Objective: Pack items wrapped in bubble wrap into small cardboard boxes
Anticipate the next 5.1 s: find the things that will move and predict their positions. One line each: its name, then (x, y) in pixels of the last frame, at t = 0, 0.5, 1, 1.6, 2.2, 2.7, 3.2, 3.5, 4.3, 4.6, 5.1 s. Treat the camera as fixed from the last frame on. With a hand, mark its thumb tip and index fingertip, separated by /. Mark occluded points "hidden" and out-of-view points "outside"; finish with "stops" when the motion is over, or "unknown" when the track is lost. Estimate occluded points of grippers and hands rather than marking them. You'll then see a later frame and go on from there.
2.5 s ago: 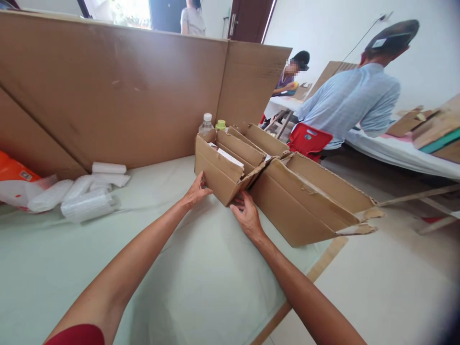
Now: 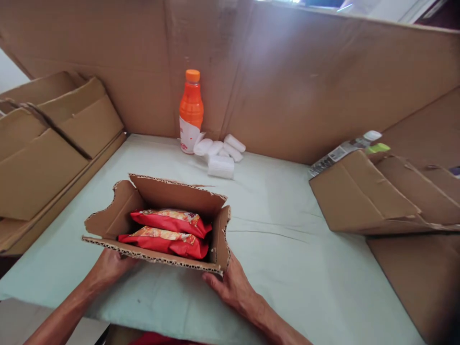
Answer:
cardboard box with red snack packets: (164, 225) (188, 180) (187, 179) (188, 183) (188, 183) (188, 183) (185, 181) (166, 179) (168, 183) (167, 180) (166, 178)
bubble wrap strip: (221, 168) (233, 168) (247, 169) (259, 231) (248, 261) (235, 269) stops
bubble wrap strip: (232, 152) (232, 152) (232, 152) (232, 152) (232, 152) (232, 152) (232, 152) (232, 152) (243, 183) (257, 208) (250, 207)
left hand: (144, 249)/(137, 240) (173, 210)/(160, 199) (170, 209)/(159, 202) (165, 214)/(146, 194) (224, 272)/(250, 264) (222, 293)/(242, 294) (151, 234)/(145, 215) (150, 207)/(133, 194) (159, 213)/(141, 202) (157, 213)/(140, 199) (156, 214)/(140, 197)
right hand: (205, 275)/(208, 241) (240, 203)/(231, 192) (260, 165)/(259, 160) (279, 256)/(274, 242) (276, 301)/(265, 281) (264, 262)/(258, 241) (219, 231)/(222, 200) (220, 223)/(215, 206) (251, 205)/(256, 202) (297, 246)/(289, 240) (281, 225)/(262, 213)

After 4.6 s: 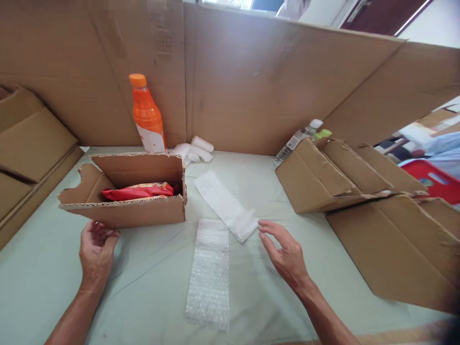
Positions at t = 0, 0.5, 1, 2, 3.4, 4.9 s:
cardboard box with red snack packets: (129, 192) (127, 189) (136, 190) (150, 169) stops
bubble wrap strip: (209, 272) (209, 272) (209, 272) (199, 278) (206, 160) (206, 160)
bubble wrap strip: (225, 205) (222, 204) (227, 203) (227, 203) (217, 221) (207, 262)
left hand: (120, 229)/(100, 217) (118, 231)/(98, 215) (129, 223)/(113, 217) (164, 230)/(170, 219) (183, 277)/(192, 257) (196, 283)/(202, 258)
right hand: (262, 235)/(256, 231) (251, 216)/(234, 207) (198, 229)/(197, 200) (211, 255)/(209, 260) (237, 261)/(227, 258) (222, 289)/(217, 273)

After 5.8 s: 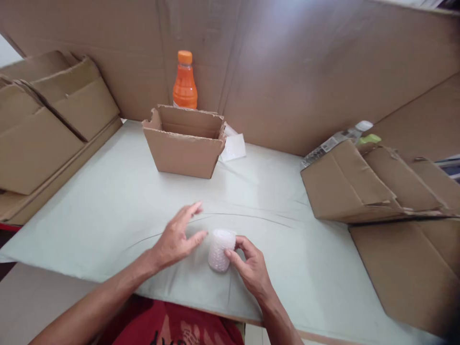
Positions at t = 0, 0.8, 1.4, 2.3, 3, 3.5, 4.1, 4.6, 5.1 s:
cardboard box with red snack packets: (185, 143) (197, 192) (190, 220) (197, 210) (272, 233) (284, 236) (387, 271) (372, 255) (372, 255)
bubble wrap strip: (221, 250) (288, 229) (206, 188) (268, 212) (268, 212) (268, 212) (268, 212) hidden hidden
left hand: (202, 229)/(203, 203) (177, 209)/(191, 212) (153, 253)/(163, 259) (141, 233)/(131, 208) (228, 232)/(228, 221) (248, 238)/(240, 219) (248, 274)/(256, 262) (213, 269)/(223, 256) (146, 209)/(154, 198)
right hand: (226, 248)/(226, 245) (294, 237)/(301, 229) (204, 193)/(206, 200) (245, 244)/(244, 221) (294, 295)/(307, 268) unknown

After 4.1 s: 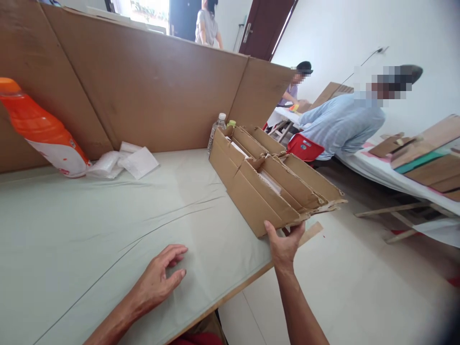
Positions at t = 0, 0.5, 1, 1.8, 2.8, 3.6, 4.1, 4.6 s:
cardboard box with red snack packets: (266, 199) (260, 192) stops
cardboard box with white and blue snack packets: hidden hidden hidden hidden (23, 255) (46, 228) (54, 217) (54, 209)
bubble wrap strip: (130, 148) (130, 148) (130, 148) (130, 148) (130, 148) (130, 148) (126, 144) (142, 154)
left hand: (181, 270)/(188, 253) (144, 294)/(156, 272) outside/(18, 272) outside (18, 302)/(2, 295) unknown
right hand: (265, 221)/(297, 212) (221, 253)/(220, 245) (122, 304)/(105, 304) (118, 301)/(100, 307) (116, 259)/(107, 232) (119, 168)/(108, 157) (126, 146)/(123, 141) (153, 142)/(156, 140)

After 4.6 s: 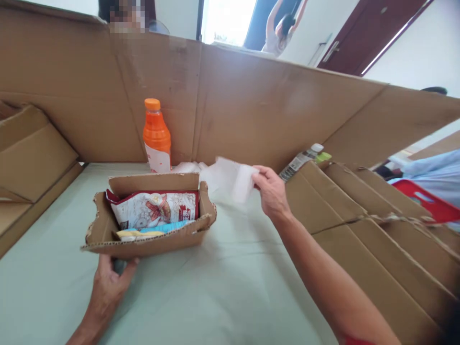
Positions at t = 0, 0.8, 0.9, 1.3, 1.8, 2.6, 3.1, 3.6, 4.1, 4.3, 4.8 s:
bubble wrap strip: (231, 180) (236, 234) (236, 243) (217, 301) (217, 301) outside outside (229, 307) (221, 298) (218, 290) (220, 301)
left hand: (135, 254)/(120, 239) (135, 243)/(110, 224) (130, 255)/(99, 235) outside/(199, 315) (181, 329)/(179, 292) (218, 328)/(204, 288) outside outside (205, 310)/(207, 274) (204, 304)/(203, 270) (199, 329)/(202, 300)
right hand: (250, 173)/(249, 169) (257, 231)/(256, 222) (270, 239)/(263, 231) outside (231, 255)/(230, 233) outside (254, 293)/(252, 277) (239, 255)/(237, 241) outside/(244, 339) outside/(218, 333) outside/(234, 332)

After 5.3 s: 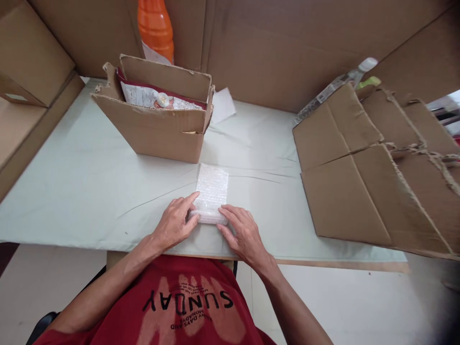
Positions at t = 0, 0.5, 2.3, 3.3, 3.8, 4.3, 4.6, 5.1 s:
cardboard box with white and blue snack packets: (158, 111) (158, 111) (139, 151) (145, 165) (259, 148) (315, 132) (319, 133) (319, 132)
bubble wrap strip: (211, 196) (208, 206) (192, 120) (154, 170) (154, 170) hidden hidden hidden
left hand: (195, 213)/(200, 194) (194, 214)/(197, 192) (124, 198)/(122, 173) unknown
right hand: (220, 225)/(215, 212) (218, 222)/(214, 211) (209, 133)/(212, 128) (203, 195)/(205, 167) (263, 187)/(270, 175) (288, 181)/(303, 166) (284, 183)/(296, 168) (283, 183)/(287, 170)

